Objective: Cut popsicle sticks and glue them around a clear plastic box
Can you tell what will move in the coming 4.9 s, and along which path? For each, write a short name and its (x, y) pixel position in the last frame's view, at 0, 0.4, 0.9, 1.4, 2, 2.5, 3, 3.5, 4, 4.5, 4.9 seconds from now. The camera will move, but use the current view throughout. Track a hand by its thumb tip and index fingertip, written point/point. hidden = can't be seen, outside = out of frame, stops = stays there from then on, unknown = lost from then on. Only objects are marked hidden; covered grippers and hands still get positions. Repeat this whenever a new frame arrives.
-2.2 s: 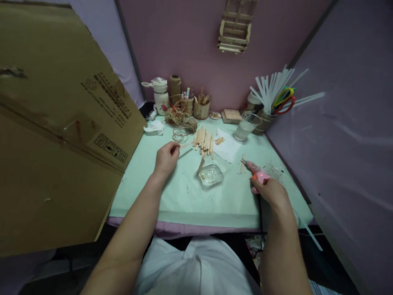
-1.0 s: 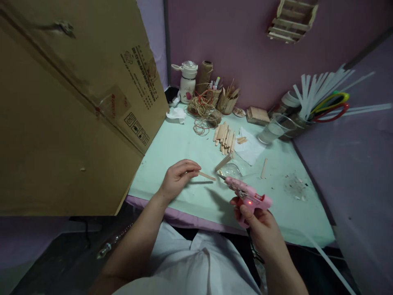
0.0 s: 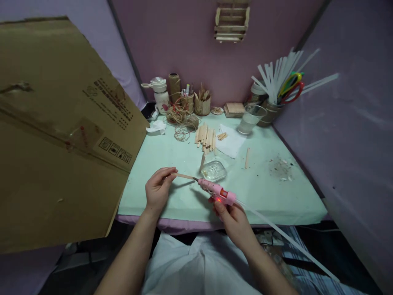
pink hot glue gun: (217, 193) (222, 191) (225, 194) (217, 193) (217, 193) (219, 192) (221, 191) (223, 190) (222, 189) (254, 187) (272, 170)
wooden popsicle stick: (185, 176) (192, 176) (195, 179) (192, 181) (191, 182) (191, 182) (192, 182) (192, 181) (192, 181) stops
left hand: (175, 174)/(175, 170) (185, 173)/(181, 170) (190, 179)/(186, 178) (187, 182)/(184, 181) (186, 183)/(184, 182) (186, 183)/(184, 182) (186, 182)/(184, 181) (186, 182)/(184, 181) (186, 181)/(183, 181) (182, 179)/(179, 178) (182, 179)/(180, 178)
right hand: (215, 199)/(208, 201) (221, 199)/(213, 195) (223, 200)/(214, 194) (215, 199)/(207, 199) (216, 199)/(210, 206) (217, 198)/(214, 208) (218, 196)/(213, 200) (221, 194)/(217, 197) (220, 194)/(218, 200) (255, 187)/(245, 191) (271, 168)/(274, 169)

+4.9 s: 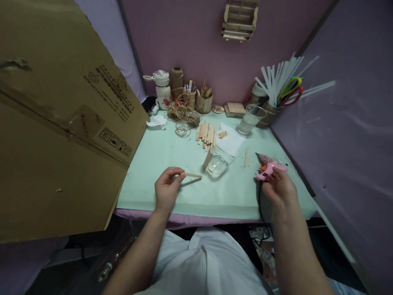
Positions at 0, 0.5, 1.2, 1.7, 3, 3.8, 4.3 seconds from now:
wooden popsicle stick: (192, 175) (207, 169) (215, 171) (219, 170) (220, 171) (220, 169) (223, 166)
left hand: (185, 173)/(182, 173) (208, 168)/(207, 169) (211, 165)/(216, 152) (212, 160)/(214, 162) (216, 162)/(218, 165) (218, 163)/(217, 166) (222, 167)/(218, 166)
right hand: (270, 167)/(272, 167) (229, 179)/(229, 176) (217, 170)/(218, 173) (228, 167)/(225, 167) (226, 166)/(226, 166) stops

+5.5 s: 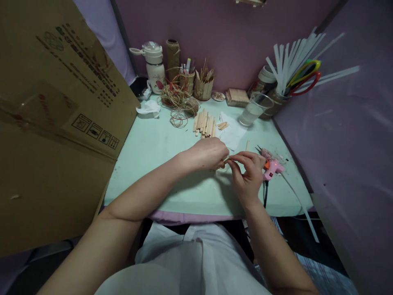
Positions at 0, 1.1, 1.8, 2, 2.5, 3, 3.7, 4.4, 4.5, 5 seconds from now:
wooden popsicle stick: (225, 161) (227, 157) hidden hidden hidden hidden (217, 161) stops
clear plastic box with sticks glued on: (221, 168) (223, 167) (225, 164) (225, 162) (226, 160) (226, 158) (224, 159) stops
left hand: (221, 161)/(218, 162) (221, 159)/(217, 162) (220, 159)/(217, 162) (220, 159)/(218, 162) (220, 159)/(218, 163) (220, 160)/(218, 162) (210, 172)/(214, 133) (215, 171)/(220, 139) stops
right hand: (230, 159)/(229, 159) (230, 155)/(230, 157) (231, 168)/(230, 169) (221, 172)/(218, 171) (219, 172)/(216, 171) (219, 175)/(217, 172) (216, 170)/(241, 147) (216, 166)/(238, 146) stops

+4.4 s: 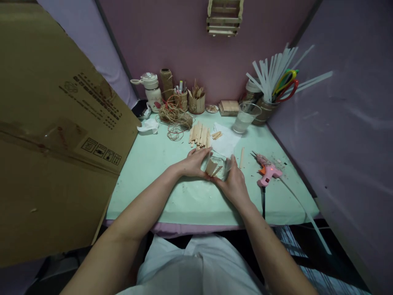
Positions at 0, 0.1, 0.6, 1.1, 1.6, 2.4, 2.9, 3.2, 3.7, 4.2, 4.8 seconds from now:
right hand: (212, 175)/(232, 154) (212, 175)/(231, 153) (212, 175)/(229, 153) (210, 175)/(230, 153) (212, 176)/(230, 154) (222, 165)/(220, 164) (220, 163)/(219, 166) (220, 162)/(219, 166) (220, 164)/(219, 166) (222, 175)/(240, 158) (214, 176)/(236, 155)

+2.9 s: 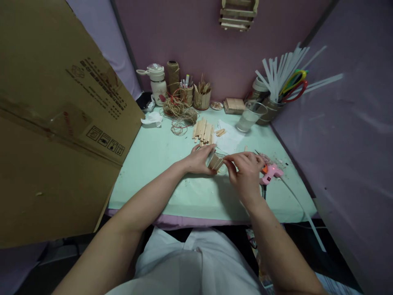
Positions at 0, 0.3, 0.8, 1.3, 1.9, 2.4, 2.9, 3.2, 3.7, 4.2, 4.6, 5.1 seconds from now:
left hand: (216, 174)/(219, 146) (215, 174)/(219, 146) (214, 173)/(218, 146) (215, 173)/(218, 146) (215, 173)/(218, 147) (215, 174)/(218, 147) (216, 176)/(218, 145) (217, 176)/(218, 146) (217, 176)/(219, 146) (214, 176)/(220, 145) (211, 170)/(214, 150) (205, 162)/(206, 155)
right hand: (225, 158)/(224, 162) (225, 158)/(224, 161) (226, 159)/(223, 162) (225, 171)/(245, 155) (217, 172)/(240, 152) (218, 171)/(239, 153) (220, 170)/(238, 153) (220, 171)/(238, 153) (220, 170)/(238, 153) (221, 175)/(237, 146) (221, 174)/(242, 150) (221, 175)/(235, 158)

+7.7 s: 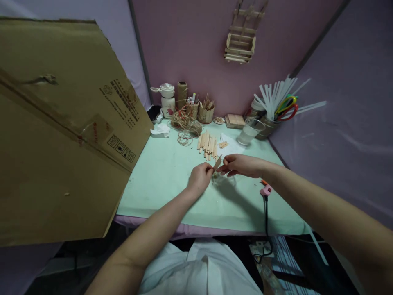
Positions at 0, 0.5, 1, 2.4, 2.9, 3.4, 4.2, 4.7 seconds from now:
clear plastic box with sticks glued on: (224, 178) (224, 178) (227, 178) (229, 178) (230, 178) (235, 175) (244, 172) (242, 173)
left hand: (211, 170)/(214, 171) (211, 169)/(215, 173) (208, 169)/(212, 166) (221, 155)/(222, 150) (225, 155)/(222, 148) (227, 168)/(223, 157) (236, 184)/(230, 161) (240, 194)/(229, 159)
right hand: (222, 170)/(227, 165) (222, 170)/(228, 166) (227, 170)/(230, 169) (247, 172)/(241, 162) (247, 172)/(241, 162) (270, 161)/(250, 159) (262, 152)/(239, 155) (261, 151)/(240, 154)

